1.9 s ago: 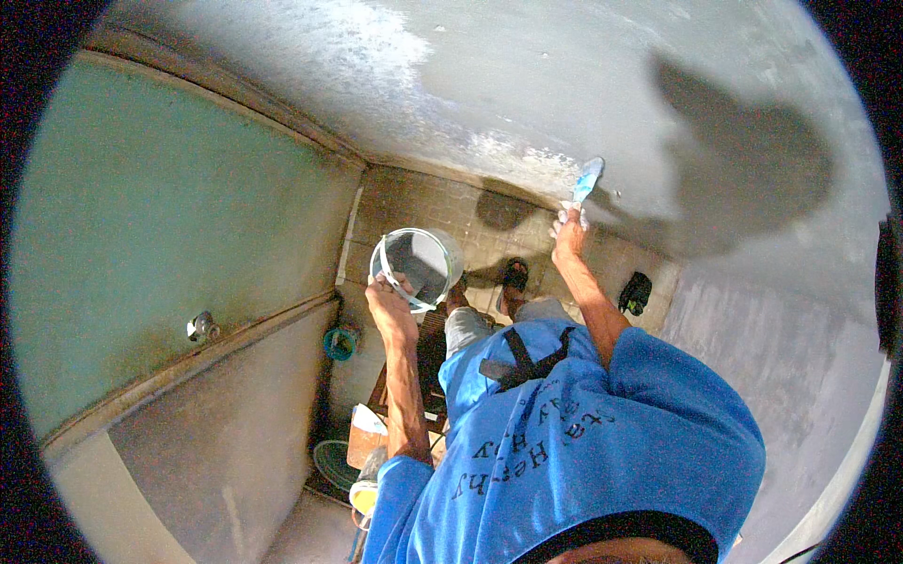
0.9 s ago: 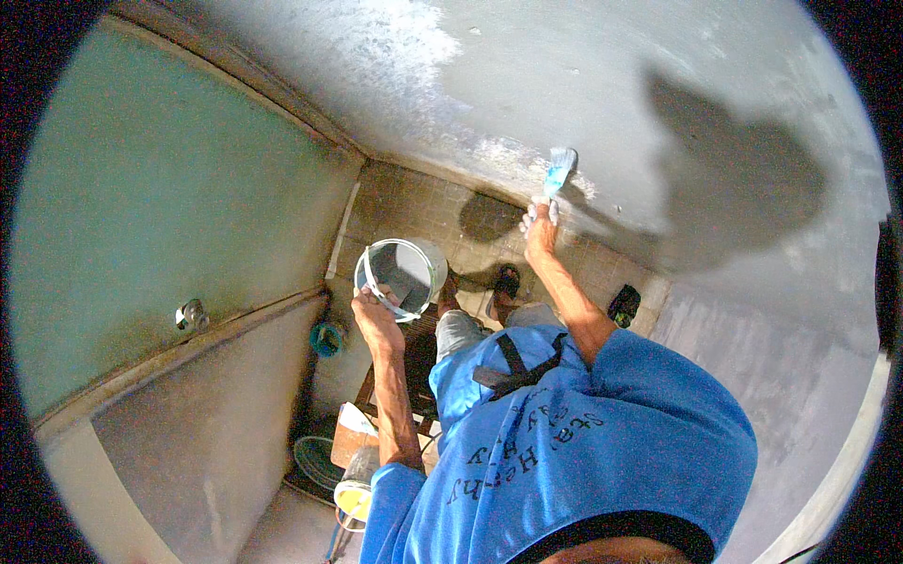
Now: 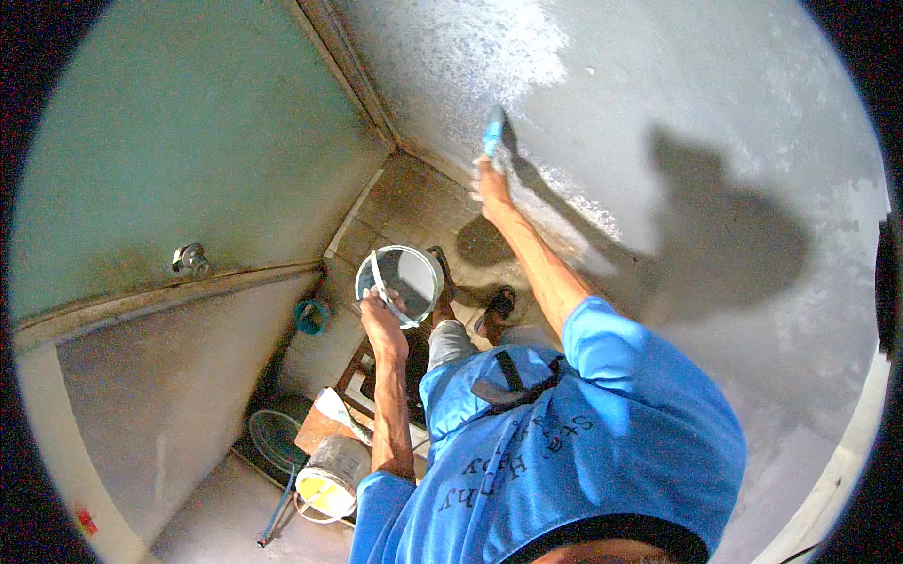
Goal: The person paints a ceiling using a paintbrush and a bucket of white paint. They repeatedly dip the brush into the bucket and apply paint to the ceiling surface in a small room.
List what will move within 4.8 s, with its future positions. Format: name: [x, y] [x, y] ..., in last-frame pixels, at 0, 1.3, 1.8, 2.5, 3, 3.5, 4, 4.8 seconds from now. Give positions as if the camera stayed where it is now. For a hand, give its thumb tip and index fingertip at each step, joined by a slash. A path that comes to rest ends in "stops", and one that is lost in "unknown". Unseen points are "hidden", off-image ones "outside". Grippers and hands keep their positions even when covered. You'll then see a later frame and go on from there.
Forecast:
blue paintbrush: [491, 141] [495, 152] [564, 198] [499, 160] [595, 210] [509, 160] [607, 220] [541, 189]
right hand: [481, 157]/[474, 164] [489, 170]/[490, 176] [538, 211]/[536, 210] [488, 175]/[486, 182] [576, 223]/[570, 224] [489, 165]/[487, 171] [594, 234]/[588, 238] [532, 207]/[536, 209]

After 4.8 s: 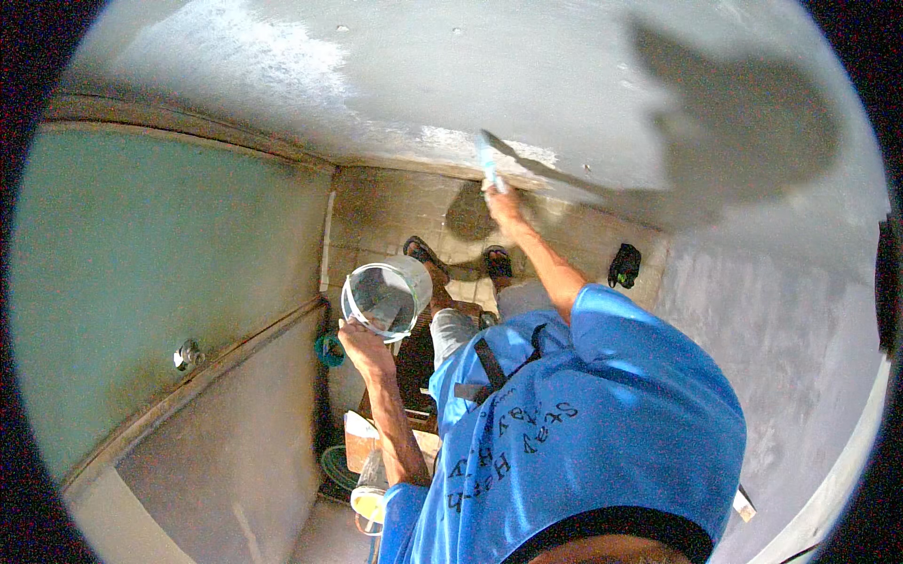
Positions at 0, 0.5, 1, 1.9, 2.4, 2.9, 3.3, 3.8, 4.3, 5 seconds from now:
blue paintbrush: [487, 161] [574, 191] [450, 157] [521, 174] [470, 211] [509, 260] [532, 282] [535, 260] [441, 365] [431, 378]
small white paint bucket: [385, 298] [394, 295] [391, 296] [395, 296] [386, 309] [385, 330] [378, 337] [358, 333] [331, 333] [378, 353]
left hand: [343, 321]/[360, 311] [345, 316]/[363, 310] [343, 319]/[360, 311] [337, 320]/[360, 305] [347, 314]/[361, 303] [348, 311]/[363, 308] [347, 308]/[365, 306] [340, 295]/[365, 298] [335, 301]/[347, 310] [367, 320]/[377, 323]
right hand: [483, 181]/[489, 181] [556, 199]/[552, 201] [439, 181]/[443, 184] [496, 183]/[495, 190] [476, 238]/[475, 232] [521, 280]/[512, 263] [527, 294]/[534, 279] [559, 265]/[563, 260] [463, 385]/[453, 378] [445, 404]/[442, 390]

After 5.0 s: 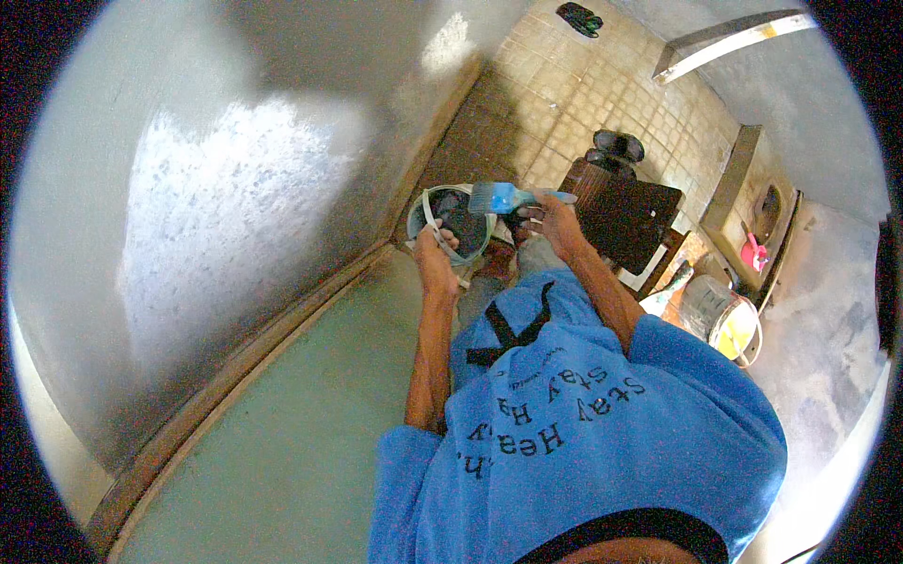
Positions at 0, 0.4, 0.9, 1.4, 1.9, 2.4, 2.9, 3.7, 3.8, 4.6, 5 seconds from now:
blue paintbrush: [511, 199] [536, 194] [527, 183] [519, 157] [514, 115] [512, 121] [494, 126] [491, 126] [491, 126] [513, 123] [504, 89]
small white paint bucket: [451, 224] [465, 197] [462, 171] [467, 165] [478, 151] [487, 142] stops
left hand: [429, 228]/[439, 223] [443, 199]/[454, 194] [458, 178]/[466, 176] [468, 166]/[474, 164] [480, 146]/[485, 143] [479, 140]/[480, 143] [462, 152]/[456, 146] [408, 190]/[405, 186] [408, 193]/[404, 188] [406, 198]/[401, 194] [368, 197]/[346, 208]
right hand: [541, 196]/[528, 195] [556, 197]/[548, 192] [548, 181]/[538, 181] [546, 160]/[531, 160] [535, 123]/[527, 119] [531, 125]/[526, 122] [496, 130]/[496, 126] [494, 133]/[493, 126] [494, 133]/[494, 126] [528, 125]/[523, 122] [516, 95]/[513, 87]

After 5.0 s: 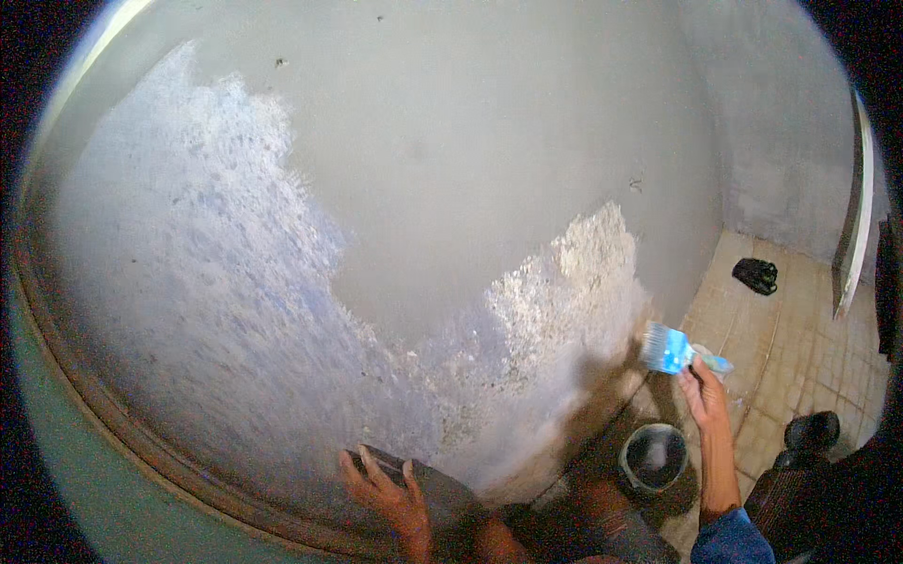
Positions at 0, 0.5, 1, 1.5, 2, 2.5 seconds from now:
blue paintbrush: [681, 354] [594, 281] [615, 256] [540, 336] [555, 297] [537, 317]
right hand: [698, 359]/[693, 350] [607, 283]/[606, 274] [621, 268]/[620, 257] [561, 349]/[558, 328] [559, 321]/[558, 310] [547, 330]/[546, 316]

